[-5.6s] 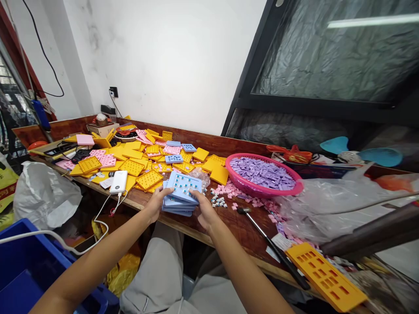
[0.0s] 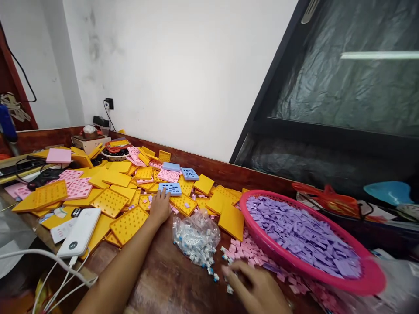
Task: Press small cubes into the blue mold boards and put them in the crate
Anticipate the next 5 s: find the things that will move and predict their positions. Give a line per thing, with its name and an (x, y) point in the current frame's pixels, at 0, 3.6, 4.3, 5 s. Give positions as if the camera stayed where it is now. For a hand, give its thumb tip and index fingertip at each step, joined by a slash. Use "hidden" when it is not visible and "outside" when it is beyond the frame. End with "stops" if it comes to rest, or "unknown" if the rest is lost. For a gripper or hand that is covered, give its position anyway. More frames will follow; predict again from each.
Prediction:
blue mold board: (170, 188) outside outside outside
blue mold board: (171, 167) (179, 221) (158, 254) (155, 253)
blue mold board: (189, 174) (201, 210) (198, 213) (198, 213)
left hand: (169, 204)/(171, 194) (179, 232)/(183, 227) (154, 283)/(156, 278) (211, 280)/(216, 281)
right hand: (224, 271)/(227, 283) (203, 216)/(203, 205) outside (239, 304)/(234, 304)

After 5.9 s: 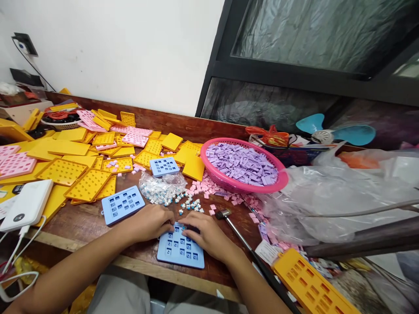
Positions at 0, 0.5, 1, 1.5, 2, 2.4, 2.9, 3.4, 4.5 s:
left hand: (172, 227)/(172, 225) (171, 226)/(171, 226) (170, 222)/(167, 224) (170, 241)/(169, 234) (163, 209)/(169, 213) (165, 214)/(174, 212) (166, 223)/(170, 223) (168, 230)/(173, 231) (173, 227)/(172, 231)
right hand: (183, 231)/(177, 226) (174, 231)/(173, 228) (176, 225)/(174, 226) (175, 231)/(175, 231) (180, 217)/(174, 217) (181, 213)/(175, 211) (191, 208)/(186, 209) (190, 212)/(188, 208) (186, 226)/(186, 226)

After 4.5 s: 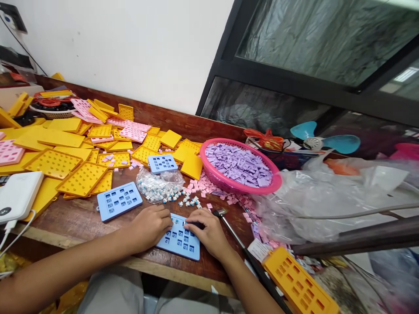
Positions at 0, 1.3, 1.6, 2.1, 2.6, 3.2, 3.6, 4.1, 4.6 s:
left hand: (172, 225)/(171, 229) (171, 230)/(171, 230) (169, 227)/(169, 230) (172, 243)/(168, 244) (170, 202)/(173, 203) (174, 213)/(179, 211) (167, 237)/(166, 236) (169, 233)/(171, 234) (169, 232)/(173, 233)
right hand: (185, 224)/(185, 225) (182, 242)/(180, 235) (186, 209)/(183, 213) (188, 208)/(181, 206) (196, 205)/(191, 199) (193, 203)/(191, 202) (190, 224)/(186, 224) (181, 231)/(187, 231) (188, 233)/(185, 230)

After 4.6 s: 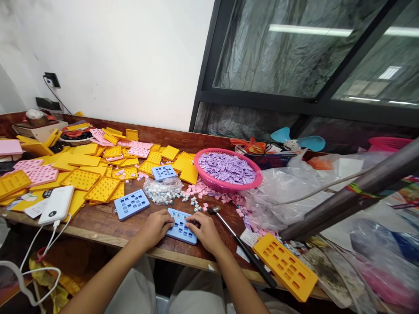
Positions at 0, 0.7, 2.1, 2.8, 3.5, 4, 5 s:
left hand: (172, 223)/(176, 224) (167, 209)/(171, 210) (178, 226)/(182, 226) (178, 224)/(179, 226) (181, 239)/(181, 233) (172, 205)/(176, 207) (170, 229)/(174, 229)
right hand: (187, 224)/(185, 222) (183, 237)/(181, 224) (192, 223)/(192, 223) (191, 224)/(189, 224) (189, 238)/(186, 226) (200, 203)/(198, 206) (178, 226)/(176, 223)

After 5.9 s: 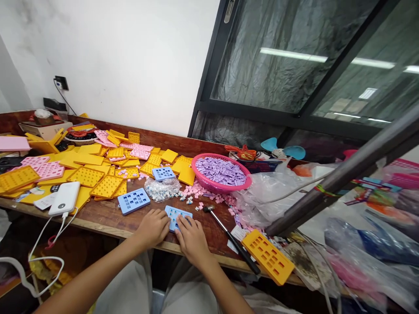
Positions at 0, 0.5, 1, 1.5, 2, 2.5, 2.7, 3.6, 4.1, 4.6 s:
left hand: (169, 221)/(171, 220) (181, 201)/(183, 201) (177, 212)/(181, 210) (177, 226)/(178, 226) (178, 225)/(178, 226) (178, 225)/(177, 225) (177, 225)/(177, 225) (183, 208)/(183, 209) (186, 199)/(188, 200) (177, 218)/(181, 219)
right hand: (178, 230)/(174, 220) (200, 210)/(196, 207) (189, 220)/(190, 219) (182, 223)/(180, 223) (182, 223)/(181, 224) (183, 225)/(182, 227) (179, 233)/(178, 234) (192, 201)/(191, 200) (192, 229)/(190, 226) (188, 230)/(185, 228)

